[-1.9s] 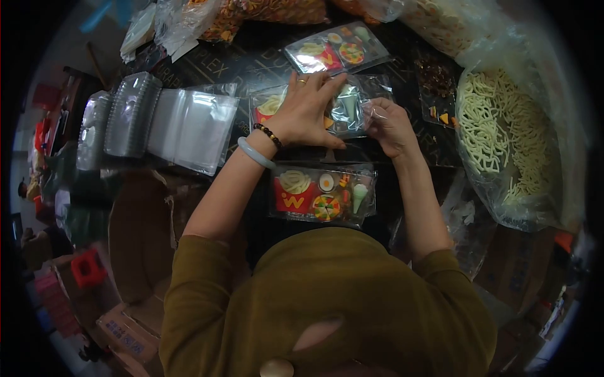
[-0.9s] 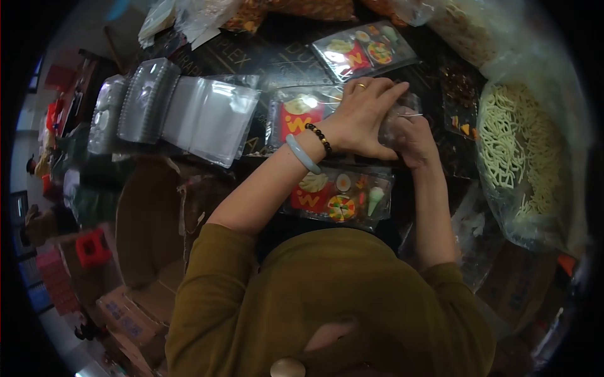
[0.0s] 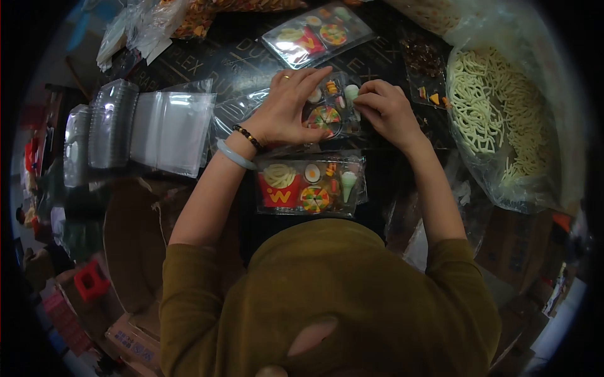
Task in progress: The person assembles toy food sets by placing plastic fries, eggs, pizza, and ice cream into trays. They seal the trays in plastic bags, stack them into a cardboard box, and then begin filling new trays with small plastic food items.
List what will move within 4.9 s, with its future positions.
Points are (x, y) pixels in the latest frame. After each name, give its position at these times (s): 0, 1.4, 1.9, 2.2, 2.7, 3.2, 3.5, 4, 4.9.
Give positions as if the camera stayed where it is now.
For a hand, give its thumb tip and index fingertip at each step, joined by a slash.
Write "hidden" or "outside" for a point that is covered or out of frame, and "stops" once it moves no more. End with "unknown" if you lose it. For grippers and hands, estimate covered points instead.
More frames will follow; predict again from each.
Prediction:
toy food tray in clear bag: (307, 108) (290, 118) (292, 112) (305, 108) (306, 105) (315, 109) (317, 105) (317, 103) (324, 100)
left hand: (323, 133)/(330, 69) (301, 151)/(294, 77) (292, 147)/(285, 77) (292, 143)/(285, 74) (290, 144)/(279, 70) (303, 150)/(291, 73) (311, 141)/(299, 68) stops
right hand: (360, 109)/(358, 99) (322, 113)/(332, 74) (340, 110)/(346, 83) (350, 100)/(357, 76) (315, 110)/(312, 100) (320, 90)/(323, 84) (317, 108)/(309, 99) (318, 117)/(317, 113) (358, 112)/(351, 110)

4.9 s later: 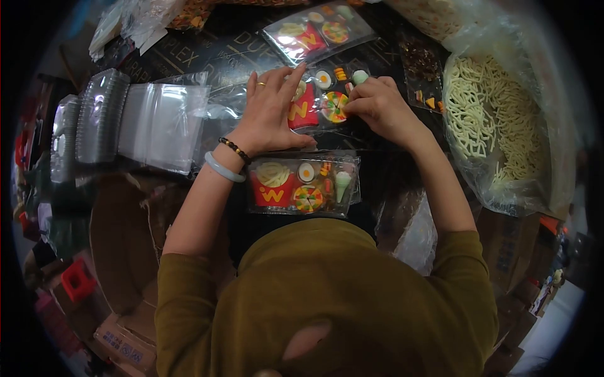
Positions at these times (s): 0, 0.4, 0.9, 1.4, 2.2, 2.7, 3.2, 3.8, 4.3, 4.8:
toy food tray in clear bag: (324, 99) (324, 98) (282, 111) (265, 113) (266, 111) (270, 108) (295, 133) (303, 173) (297, 179) (296, 178)
left hand: (308, 140)/(303, 65) (309, 139)/(302, 64) (349, 138)/(362, 69) (313, 156)/(299, 91) (317, 158)/(301, 90) (320, 156)/(303, 87) (207, 110)/(206, 74) (250, 114)/(256, 106) (252, 112)/(260, 105) (234, 160)/(236, 145)
right hand: (357, 113)/(350, 110) (362, 120)/(354, 109) (345, 114)/(341, 113) (348, 86)/(340, 84) (333, 90)/(325, 81) (349, 67)/(334, 62) (334, 55)/(314, 31) (337, 105)/(333, 102) (330, 120)/(322, 118) (331, 161)/(323, 156)

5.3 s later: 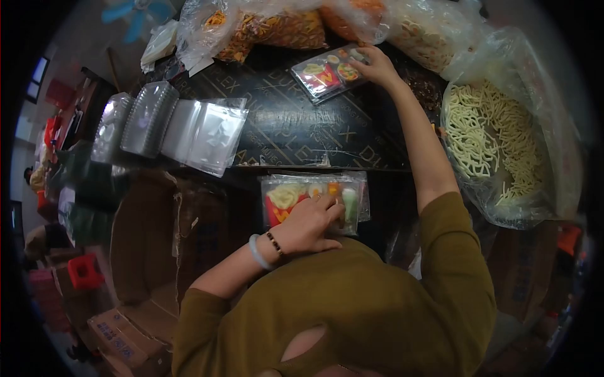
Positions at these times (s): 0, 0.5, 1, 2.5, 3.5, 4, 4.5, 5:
toy food tray in clear bag: (332, 73) (310, 99) (336, 123) (483, 93) (519, 12) hidden hidden (523, 10)
green toy ice cream cone: hidden (346, 94) (386, 113) hidden hidden hidden hidden hidden
left hand: (339, 238)/(339, 216) (287, 99)/(281, 97) (282, 118)/(285, 114) (525, 123)/(507, 54) unknown
right hand: (349, 63)/(355, 49) (332, 106)/(348, 82) (403, 82)/(381, 79) (507, 73)/(497, 62) unknown

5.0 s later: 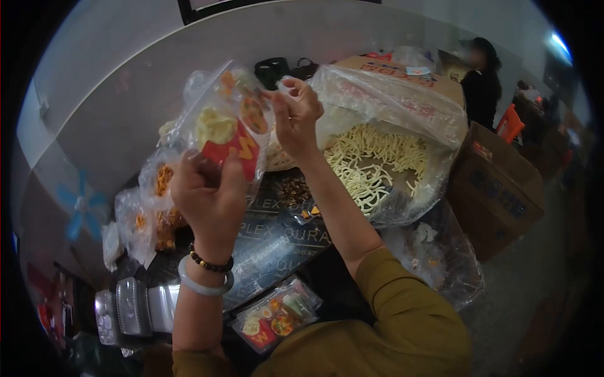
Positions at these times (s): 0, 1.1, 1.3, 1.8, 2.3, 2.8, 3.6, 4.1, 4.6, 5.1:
toy food tray in clear bag: (229, 127) (231, 256) (236, 263) (235, 264) (234, 267) (238, 264) stops
green toy ice cream cone: hidden (245, 231) (250, 243) (249, 244) (248, 247) (256, 245) (256, 249) (252, 245) stops
left hand: (230, 154)/(219, 168) (211, 276)/(210, 271) (229, 278)/(197, 260) (261, 272)/(235, 235) (261, 272)/(239, 236) (248, 281)/(226, 244) stops
right hand: (272, 100)/(267, 94) (259, 211)/(259, 217) (262, 224)/(261, 230) (261, 246)/(262, 245) (260, 253)/(255, 250) (265, 250)/(264, 246) (262, 261)/(260, 254) (264, 267)/(256, 261) (268, 267)/(258, 260) (262, 247)/(259, 242)

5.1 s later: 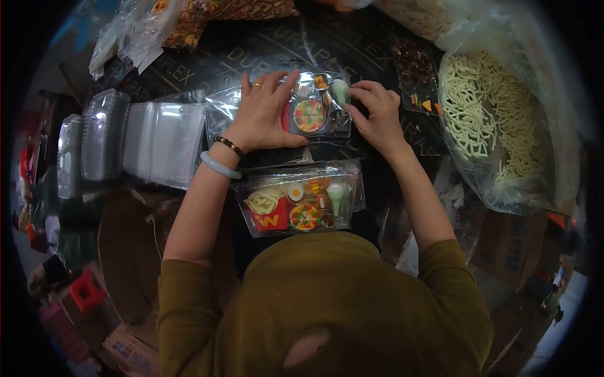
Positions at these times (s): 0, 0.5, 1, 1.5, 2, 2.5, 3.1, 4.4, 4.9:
toy food tray in clear bag: (299, 107) (287, 113) (270, 112) (278, 168) (280, 178) (273, 187) (281, 200) (296, 209) (282, 276)
green toy ice cream cone: (340, 92) (335, 92) (327, 92) (311, 143) (304, 153) (308, 145) (291, 134) (298, 167) (350, 272)
left hand: (299, 140)/(296, 71) (337, 147)/(346, 80) (316, 116)/(315, 98) (215, 131)/(250, 113) (287, 205)/(253, 148) (285, 294)/(236, 134) (310, 248)/(279, 123) (253, 196)/(257, 189) (338, 315)/(344, 329)
right hand: (349, 105)/(349, 95) (344, 112)/(353, 92) (346, 83)/(352, 71) (331, 45)/(324, 42) (321, 48)/(310, 43) (318, 37)/(304, 36) (313, 144)/(314, 135) (331, 174)/(322, 167) (409, 179)/(356, 191)

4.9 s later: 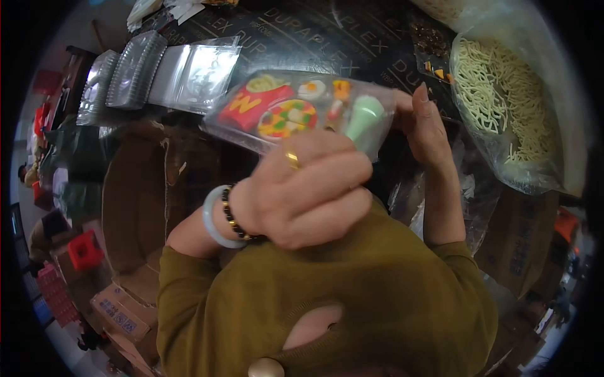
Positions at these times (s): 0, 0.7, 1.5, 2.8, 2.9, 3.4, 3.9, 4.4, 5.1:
toy food tray in clear bag: (297, 113) (317, 141) (302, 163) (180, 250) (188, 250) (215, 239) (229, 236) (234, 241) (188, 234)
stack of bagged toy food trays: (313, 146) (311, 161) (310, 160) (186, 248) (194, 248) (221, 239) (234, 235) (240, 242) (194, 236)
green toy ice cream cone: (364, 115) (360, 140) hidden hidden hidden hidden hidden hidden hidden
left hand: (350, 189)/(358, 196) (274, 135)/(255, 114) (275, 173)/(252, 144) (174, 250)/(166, 241) (184, 249)/(177, 240) (215, 243)/(209, 231) (221, 231)/(218, 231) (221, 228)/(221, 229) (186, 227)/(186, 226)
right hand: (417, 87)/(371, 103) (378, 107)/(357, 107) (348, 151)/(334, 130) (144, 131)/(124, 130) (143, 127)/(122, 127) (142, 134)/(119, 133) unknown

